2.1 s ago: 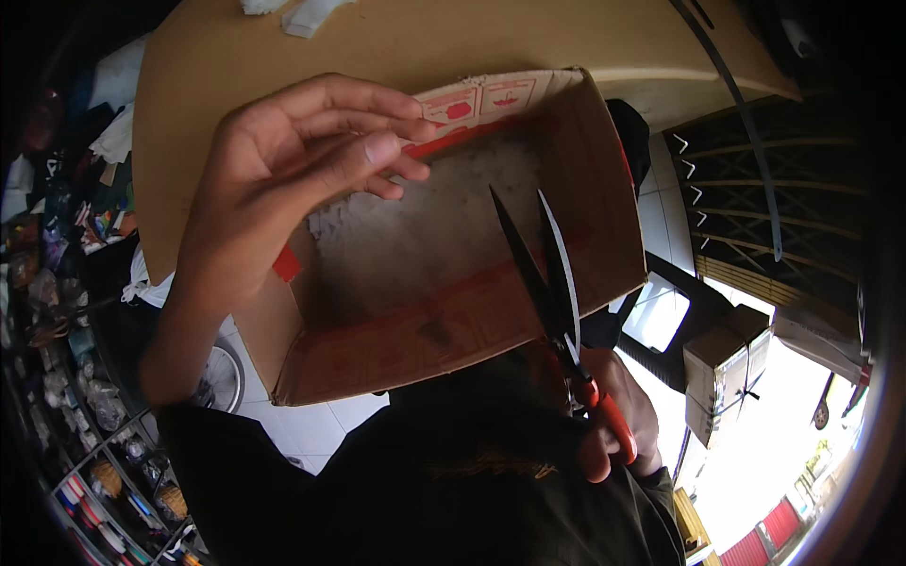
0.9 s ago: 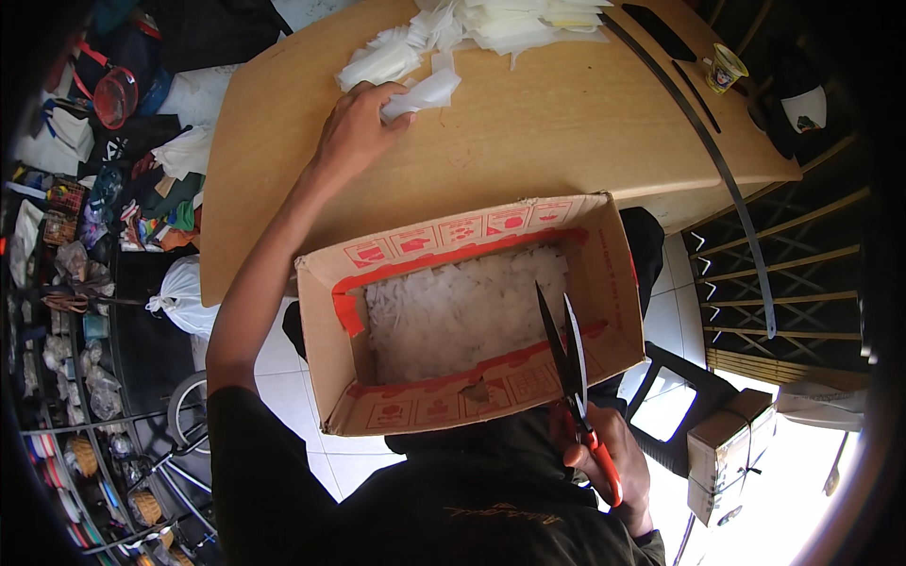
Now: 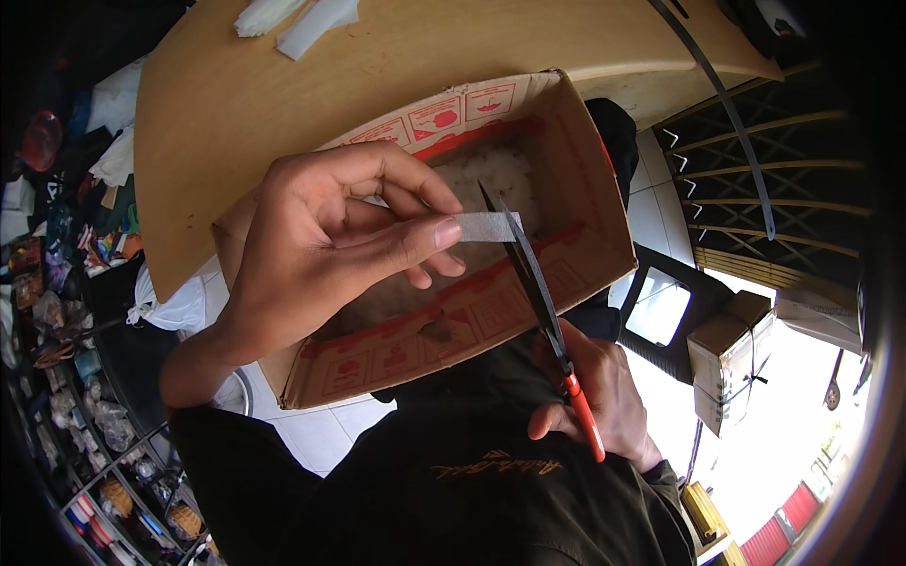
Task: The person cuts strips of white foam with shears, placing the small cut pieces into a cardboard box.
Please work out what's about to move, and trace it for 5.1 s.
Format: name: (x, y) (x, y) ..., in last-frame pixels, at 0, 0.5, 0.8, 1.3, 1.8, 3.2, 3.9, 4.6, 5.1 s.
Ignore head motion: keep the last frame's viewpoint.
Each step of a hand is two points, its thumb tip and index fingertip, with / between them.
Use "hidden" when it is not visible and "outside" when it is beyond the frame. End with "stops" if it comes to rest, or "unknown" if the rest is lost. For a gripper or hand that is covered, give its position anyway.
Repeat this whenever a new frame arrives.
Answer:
narrow white foam strip: (474, 228) (449, 268) (436, 256) (470, 238) (466, 271) (473, 263) (473, 245) (463, 246) (483, 267)
left hand: (448, 227)/(441, 204) (480, 252)/(462, 244) (461, 226)/(448, 217) (467, 238)/(465, 212) (464, 259)/(455, 219) (460, 277)/(438, 230) (456, 267)/(448, 276) (446, 254)/(452, 261) (460, 280)/(458, 287)
right hand: (511, 442)/(544, 352) (511, 416)/(552, 363) (537, 469)/(575, 375) (514, 465)/(554, 354) (506, 430)/(557, 358) (504, 424)/(562, 368) (508, 454)/(551, 361) (541, 481)/(582, 381) (518, 454)/(572, 373)

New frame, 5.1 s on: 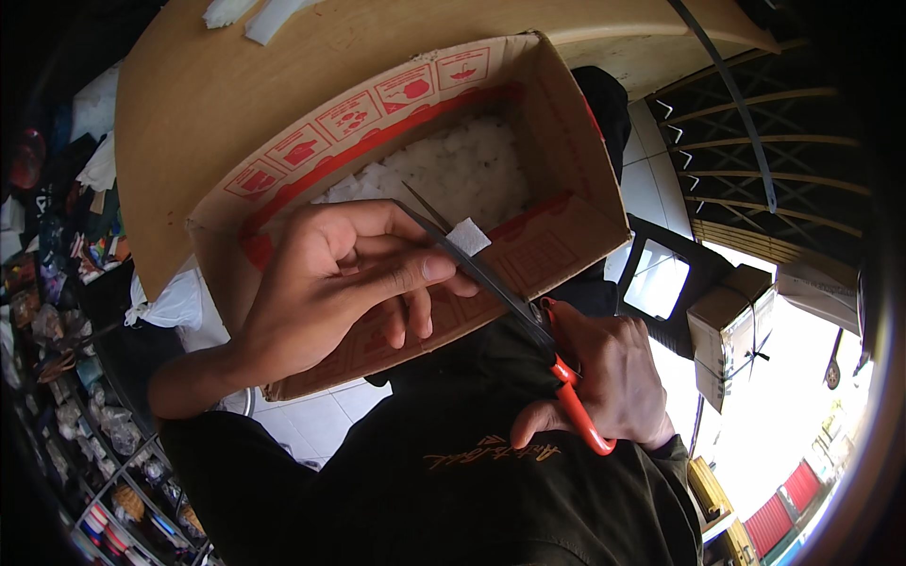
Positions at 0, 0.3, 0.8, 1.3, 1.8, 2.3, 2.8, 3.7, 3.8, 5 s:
red-handled shears: (542, 340) (544, 338) (562, 341) (553, 332) (537, 334) (580, 317) (584, 312) (630, 297) (633, 290) (617, 290)
narrow white foam strip: (462, 243) (450, 254) (447, 226) (437, 205) (432, 212) (427, 219) hidden hidden hidden hidden
wide white foam strip: hidden hidden hidden hidden hidden hidden hidden outside (295, 0) outside
left hand: (436, 258)/(435, 266) (437, 260)/(438, 266) (424, 233)/(430, 222) (416, 218)/(409, 211) (435, 250)/(418, 224) (418, 225)/(419, 211) (315, 104)/(344, 85) (290, 35)/(271, 19) (290, 34)/(271, 20) (246, 15)/(246, 14)
right hand: (510, 440)/(566, 352) (511, 417)/(575, 355) (529, 472)/(576, 358) (519, 469)/(560, 342) (500, 412)/(559, 353) (544, 433)/(576, 351) (540, 389)/(582, 339) (616, 306)/(588, 302) (627, 290)/(595, 294) (620, 222)/(594, 240)

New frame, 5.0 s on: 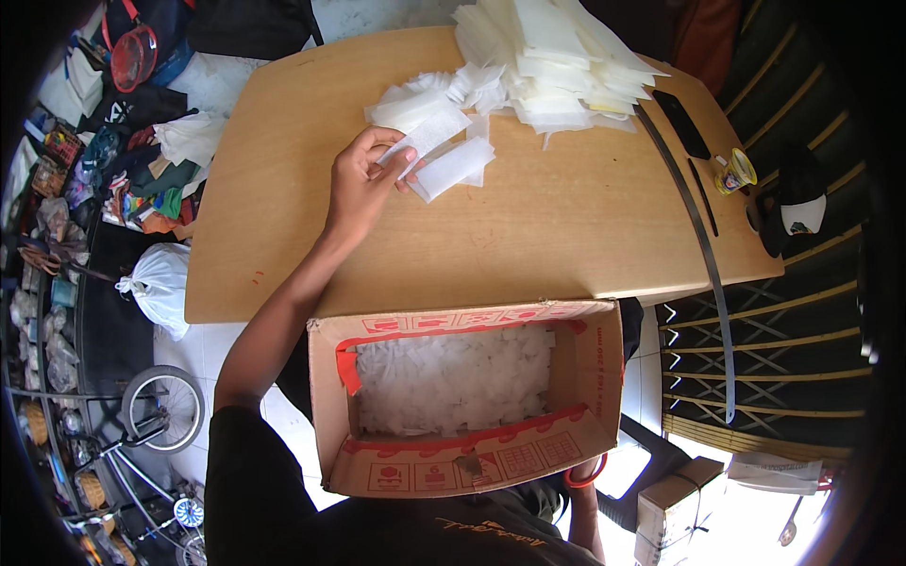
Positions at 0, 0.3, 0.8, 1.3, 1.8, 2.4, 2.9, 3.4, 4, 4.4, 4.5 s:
red-handled shears: (586, 470) (587, 472) (589, 472) (660, 442) (633, 419) (654, 474) (549, 521) (544, 512) stops
wide white foam strip: (425, 137) (445, 151) (426, 134) (443, 157) (444, 172) (561, 250) (483, 372) (482, 391) (482, 390) (479, 396) (482, 398)
left hand: (413, 151)/(410, 145) (422, 157)/(422, 153) (415, 150)/(420, 146) (419, 189)/(427, 179) (421, 198)/(426, 193) (528, 302)/(537, 284) (520, 415)/(525, 395) (505, 449)/(505, 431) (495, 441)/(497, 428) (504, 452)/(504, 439) (514, 453)/(511, 444)
right hand: (605, 418)/(579, 428) (607, 420)/(580, 430) (611, 425)/(582, 434) (656, 437)/(632, 452) (641, 422)/(617, 418) (634, 535)/(612, 466) outside/(534, 510) outside/(549, 504) outside/(563, 518) outside/(554, 483) outside/(553, 487)

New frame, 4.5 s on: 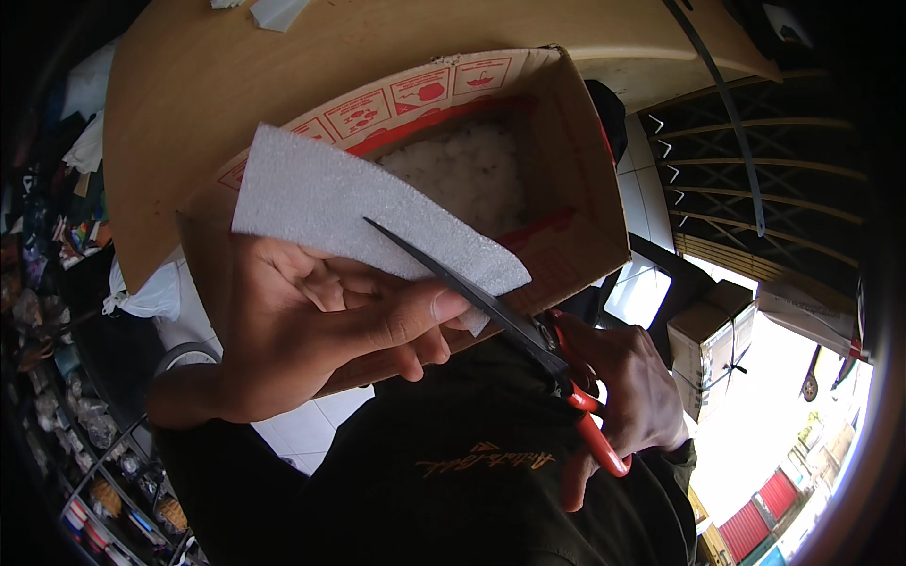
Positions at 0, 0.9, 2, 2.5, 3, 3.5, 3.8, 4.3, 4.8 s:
red-handled shears: (555, 368) (570, 371) (564, 362) (557, 361) (565, 348) (553, 353) (552, 348) (586, 333) (601, 295)
wide white foam strip: (371, 215) (404, 226) (440, 254) (451, 252) (454, 248) (437, 254) (427, 249) (412, 249) outside
narrow white foam strip: hidden hidden hidden hidden hidden hidden hidden (448, 276) (304, 17)
left hand: (448, 297)/(453, 281) (403, 278)/(411, 258) (408, 284)/(415, 268) (417, 255)/(432, 254) (422, 247)/(424, 261) (478, 298)/(505, 215) (476, 293)/(509, 243) (431, 224)/(456, 219) (280, 4)/outside
right hand: (564, 510)/(557, 335) (574, 515)/(570, 352) (546, 472)/(575, 354) (551, 477)/(562, 361) (572, 506)/(580, 360) (549, 479)/(566, 380) (532, 446)/(565, 379) (599, 381)/(573, 369) (613, 362)/(584, 341)

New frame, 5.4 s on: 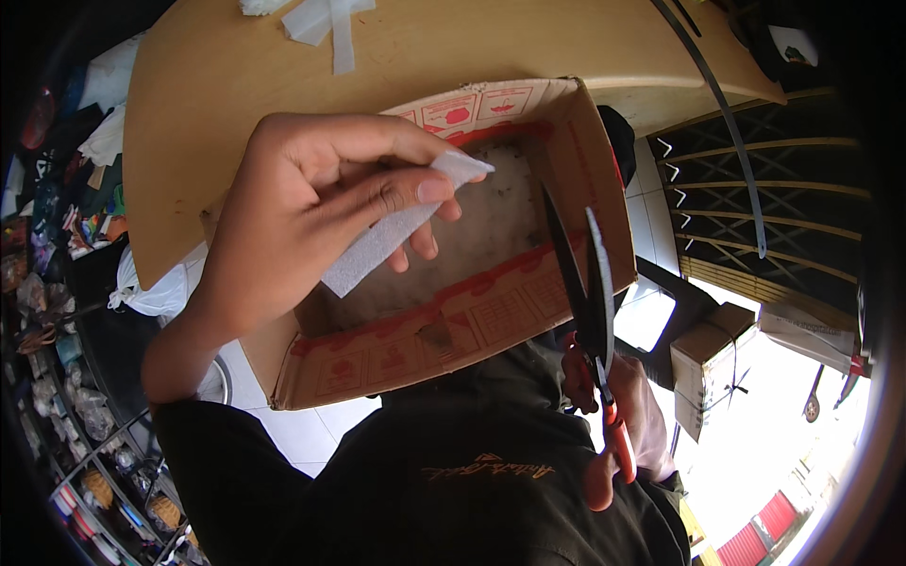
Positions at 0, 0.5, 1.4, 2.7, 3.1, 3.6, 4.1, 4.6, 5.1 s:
red-handled shears: (602, 379) (569, 380) (578, 384) (552, 374) (556, 386) (537, 374) (563, 381) (545, 375) (568, 372)
wide white foam strip: (403, 222) (442, 308) (396, 294) (429, 277) (458, 274) (467, 280) (430, 264) (477, 280) (452, 265)
left hand: (441, 177)/(441, 168) (476, 290)/(469, 207) (426, 278)/(431, 261) (429, 291)/(422, 292) (434, 277)/(434, 280) (445, 295)/(434, 290) (432, 276)/(437, 260) (444, 290)/(440, 237) (438, 282)/(433, 239)
right hand: (581, 506)/(583, 386) (536, 468)/(577, 395) (560, 505)/(562, 374) (530, 468)/(571, 394) (537, 502)/(557, 375) (513, 474)/(540, 377) (544, 495)/(562, 384) (517, 477)/(548, 371) (542, 481)/(570, 390)

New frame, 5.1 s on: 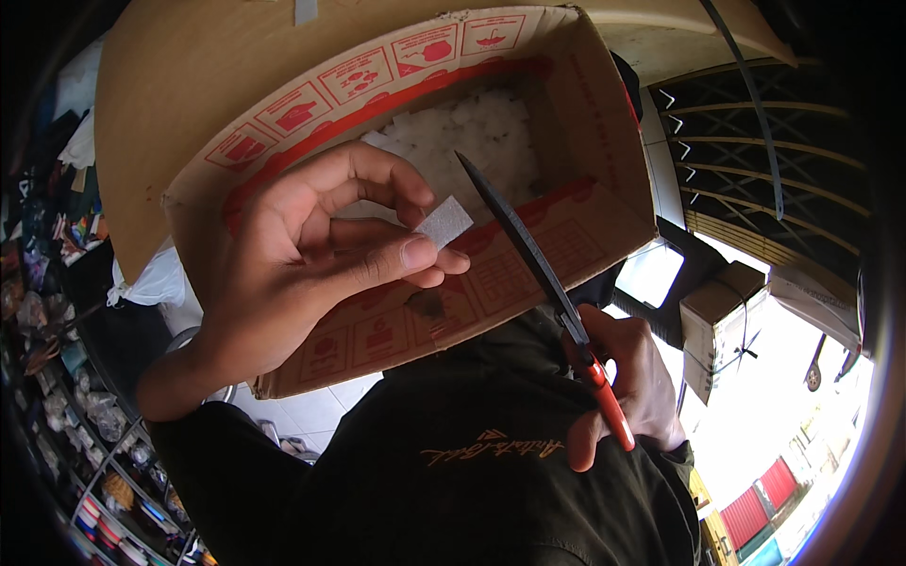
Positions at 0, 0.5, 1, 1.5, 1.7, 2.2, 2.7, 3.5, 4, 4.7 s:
red-handled shears: (580, 340) (548, 343) (566, 339) (560, 341) (561, 342) (560, 340) (595, 301) (595, 298) (591, 297) (580, 316)
wide white foam strip: (443, 224) (463, 241) (441, 220) (446, 217) (456, 235) (457, 242) hidden hidden hidden hidden
narrow white foam strip: (306, 11) (306, 11) (306, 11) (306, 11) (306, 11) (306, 11) (306, 11) outside outside (473, 176)
left hand: (426, 246)/(419, 195) (428, 253)/(415, 184) (414, 233)/(410, 188) (420, 230)/(409, 192) (415, 240)/(380, 158) (413, 243)/(367, 131) (380, 190)/(368, 172) outside/(281, 5) outside (412, 216)/(388, 188)
right hand: (554, 461)/(583, 359) (522, 467)/(552, 349) (534, 447)/(579, 355) (544, 474)/(577, 363) (543, 469)/(577, 358) (539, 450)/(574, 346) (583, 423)/(598, 347) (601, 417)/(581, 326) (590, 403)/(573, 327) (540, 415)/(561, 311)

